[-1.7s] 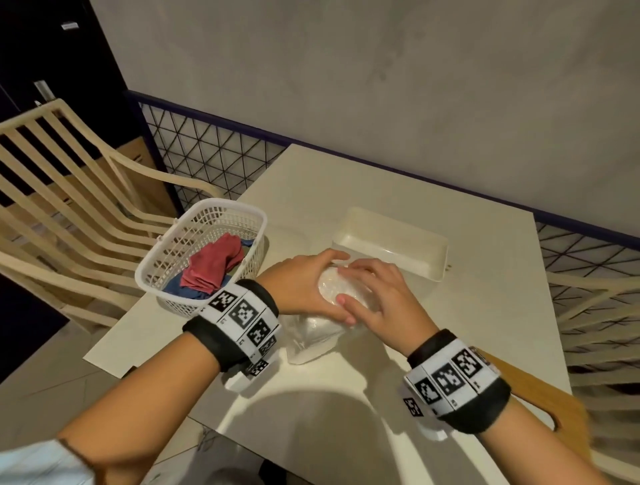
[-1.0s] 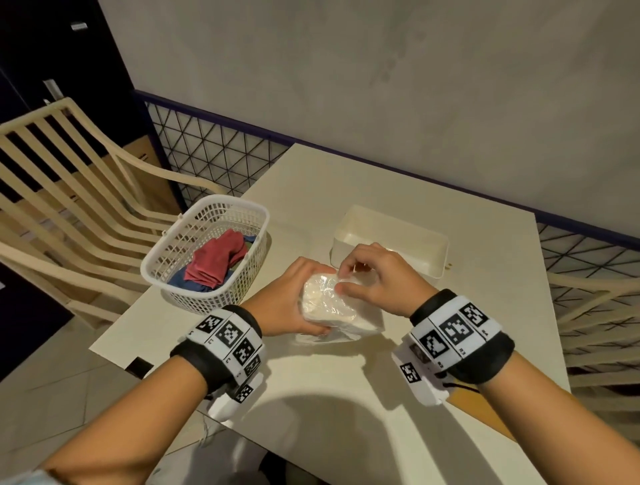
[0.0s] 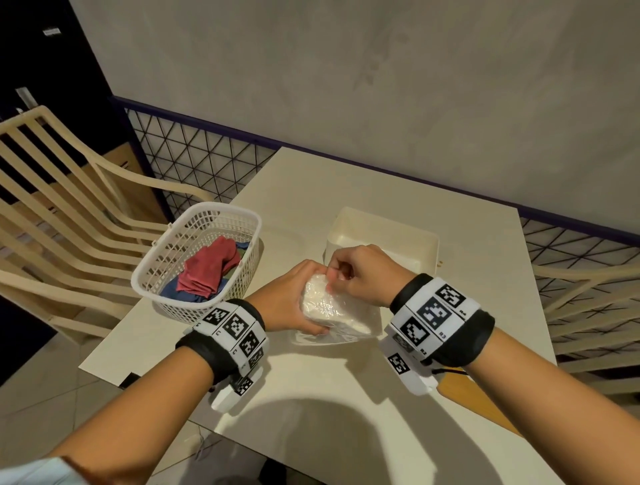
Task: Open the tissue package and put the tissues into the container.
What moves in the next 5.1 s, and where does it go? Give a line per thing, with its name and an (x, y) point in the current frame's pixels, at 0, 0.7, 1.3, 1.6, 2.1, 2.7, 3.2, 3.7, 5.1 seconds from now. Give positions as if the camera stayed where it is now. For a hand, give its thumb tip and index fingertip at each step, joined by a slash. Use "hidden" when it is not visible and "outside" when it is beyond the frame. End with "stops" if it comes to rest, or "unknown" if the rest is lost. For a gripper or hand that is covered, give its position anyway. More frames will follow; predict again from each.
stack of white tissues: (335, 312) (336, 300) (340, 301) (335, 299) (337, 293) (328, 289) (335, 295) (331, 294) (310, 336)
clear plastic tissue wrapper: (335, 314) (336, 302) (340, 303) (335, 301) (337, 295) (329, 291) (335, 291) (331, 290) (313, 339)
left hand: (330, 330)/(331, 276) (333, 320)/(338, 260) (331, 321)/(336, 265) (327, 316)/(330, 261) (331, 322)/(313, 237) (324, 306)/(305, 223) (329, 302)/(336, 241) (327, 293)/(342, 248) (343, 380)/(344, 384)
right hand: (326, 283)/(327, 280) (339, 259)/(334, 250) (349, 276)/(346, 266) (349, 271)/(347, 272) (357, 266)/(355, 268) (352, 269)/(351, 273) (364, 272)/(362, 263) (367, 265)/(366, 267) (353, 321)/(343, 325)

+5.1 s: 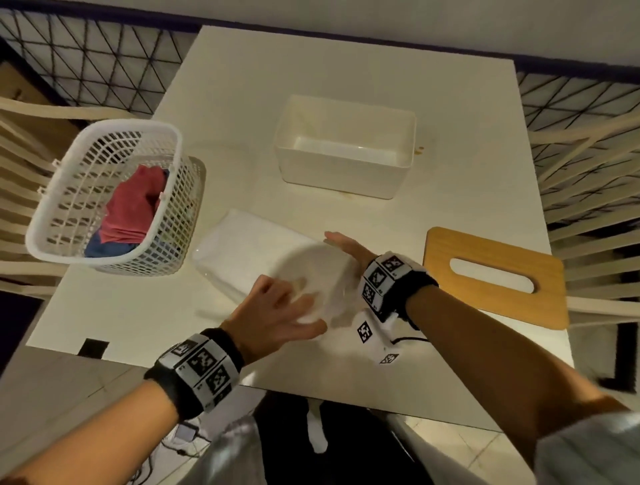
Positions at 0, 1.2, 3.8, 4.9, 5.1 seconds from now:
stack of white tissues: (272, 264) (275, 270) (285, 276) stops
clear plastic tissue wrapper: (277, 267) (282, 273) (292, 279) (287, 275) (287, 276)
left hand: (313, 305)/(314, 310) (363, 337)/(337, 293) (256, 320)/(298, 239) (213, 232)/(214, 240) (209, 227)/(215, 238)
right hand: (323, 237)/(313, 243) (349, 269)/(366, 285) (336, 290)/(326, 304) (332, 271)/(323, 288) (340, 274)/(333, 283)

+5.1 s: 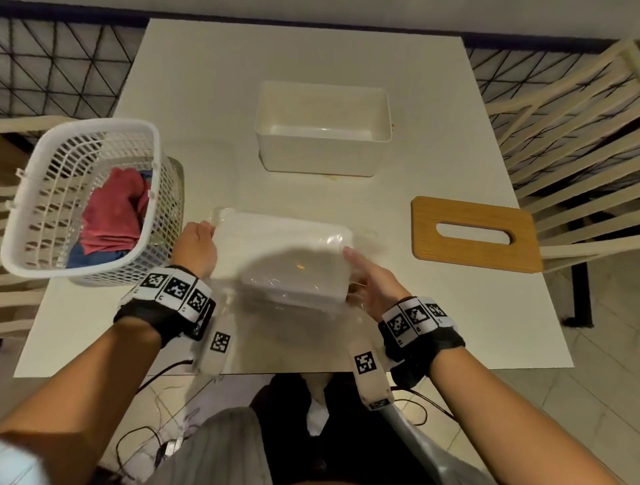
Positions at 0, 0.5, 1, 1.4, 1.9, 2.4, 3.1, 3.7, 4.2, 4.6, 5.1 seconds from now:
stack of white tissues: (283, 258) (295, 261) (297, 262) (297, 259) (299, 259) (306, 257) (317, 259) (325, 257) (328, 258) (340, 262) (397, 231)
clear plastic tissue wrapper: (288, 261) (296, 263) (299, 264) (300, 260) (300, 261) (307, 260) (313, 260) (322, 261) (316, 261) (302, 261) (307, 265)
left hand: (200, 224)/(206, 235) (249, 210)/(251, 208) (242, 207)/(236, 209) (232, 210)/(227, 212) (279, 290)/(240, 209) (245, 277)/(232, 244) (280, 267)/(244, 226) (279, 205)/(274, 210) (270, 202)/(270, 214) (300, 225)/(276, 193) (303, 289)/(299, 229)
right hand: (341, 250)/(333, 261) (345, 236)/(337, 265) (346, 246)/(348, 265) (339, 228)/(341, 243) (349, 244)/(341, 262) (358, 242)/(347, 255) (367, 260)/(356, 258) (368, 246)/(363, 256) (376, 228)/(366, 257) (380, 252)/(377, 258) (425, 195)/(443, 200)

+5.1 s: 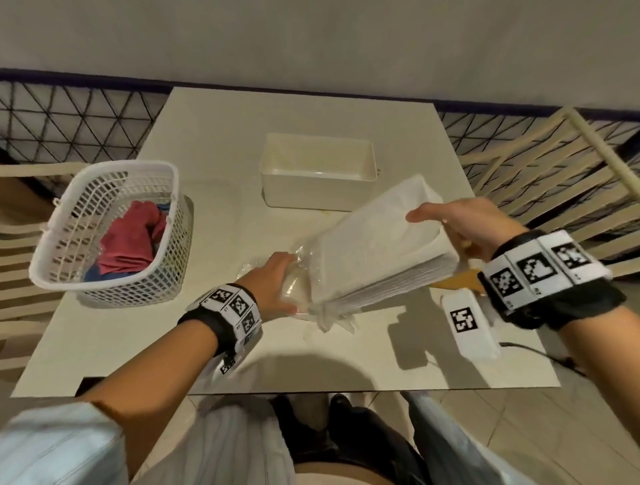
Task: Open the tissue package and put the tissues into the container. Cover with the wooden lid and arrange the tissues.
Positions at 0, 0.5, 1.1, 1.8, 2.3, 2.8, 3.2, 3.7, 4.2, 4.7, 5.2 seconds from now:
stack of white tissues: (382, 247) (397, 62) (331, 108) (327, 176) (321, 184) (330, 185) stops
wooden lid with slot: (462, 279) (462, 279) (462, 279) (462, 279) (462, 279) (454, 264) (452, 223) (336, 150) (327, 162) (328, 165) (327, 171)
left hand: (300, 309)/(297, 255) (271, 110)/(295, 158) (280, 44)/(291, 68) (302, 139)/(265, 138) (290, 150)/(262, 140) (290, 175)/(263, 154) (294, 187)/(270, 172) (286, 188)/(277, 162) (287, 186)/(281, 157) (287, 185)/(282, 158) (332, 165)/(286, 135)
right hand: (402, 215)/(420, 223) outside (375, 46)/(372, 75) (341, 140)/(369, 143) (346, 155)/(378, 135) (421, 270)/(424, 245) (414, 245)/(423, 216) (299, 167)/(313, 153) (296, 183)/(300, 168) (289, 184)/(299, 169) (359, 151)/(362, 137)

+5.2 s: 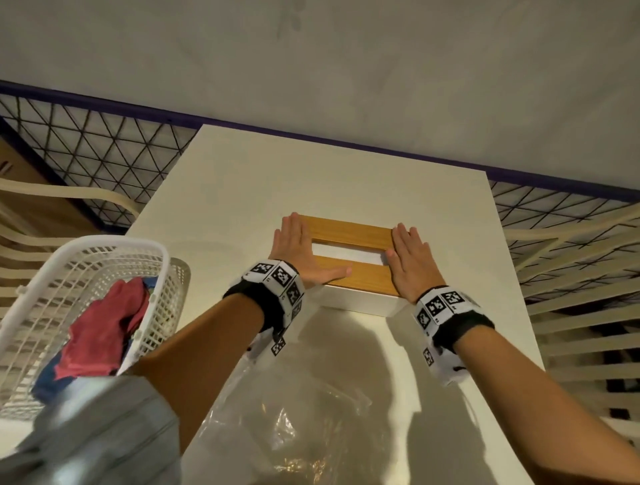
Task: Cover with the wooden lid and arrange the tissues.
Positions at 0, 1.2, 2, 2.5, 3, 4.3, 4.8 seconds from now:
stack of white tissues: (347, 254) (347, 254) (347, 254) (351, 257) (334, 248) (346, 247) (334, 242)
left hand: (351, 269)/(304, 216) (351, 264)/(341, 270) (348, 249)/(341, 263) (354, 237)/(340, 249) (345, 226)/(332, 244) (351, 260)/(338, 224) (342, 209)/(347, 212)
right hand: (387, 249)/(394, 228) (398, 249)/(402, 254) (398, 249)/(398, 248) (395, 252)/(405, 249) (352, 256)/(359, 245) (372, 226)/(373, 232) (347, 226)/(365, 219)

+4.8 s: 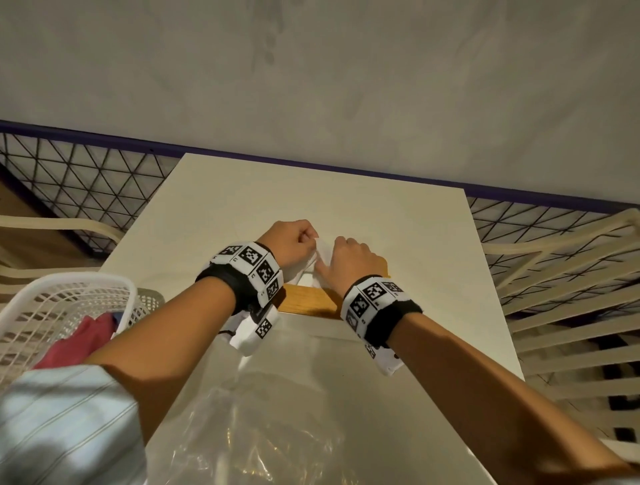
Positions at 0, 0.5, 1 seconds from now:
stack of white tissues: (314, 266) (328, 268) (321, 260)
left hand: (311, 237)/(317, 239) (288, 266)/(286, 258) (274, 233)/(271, 232)
right hand: (317, 254)/(336, 245) (362, 250)/(356, 249) (363, 245)/(368, 249)

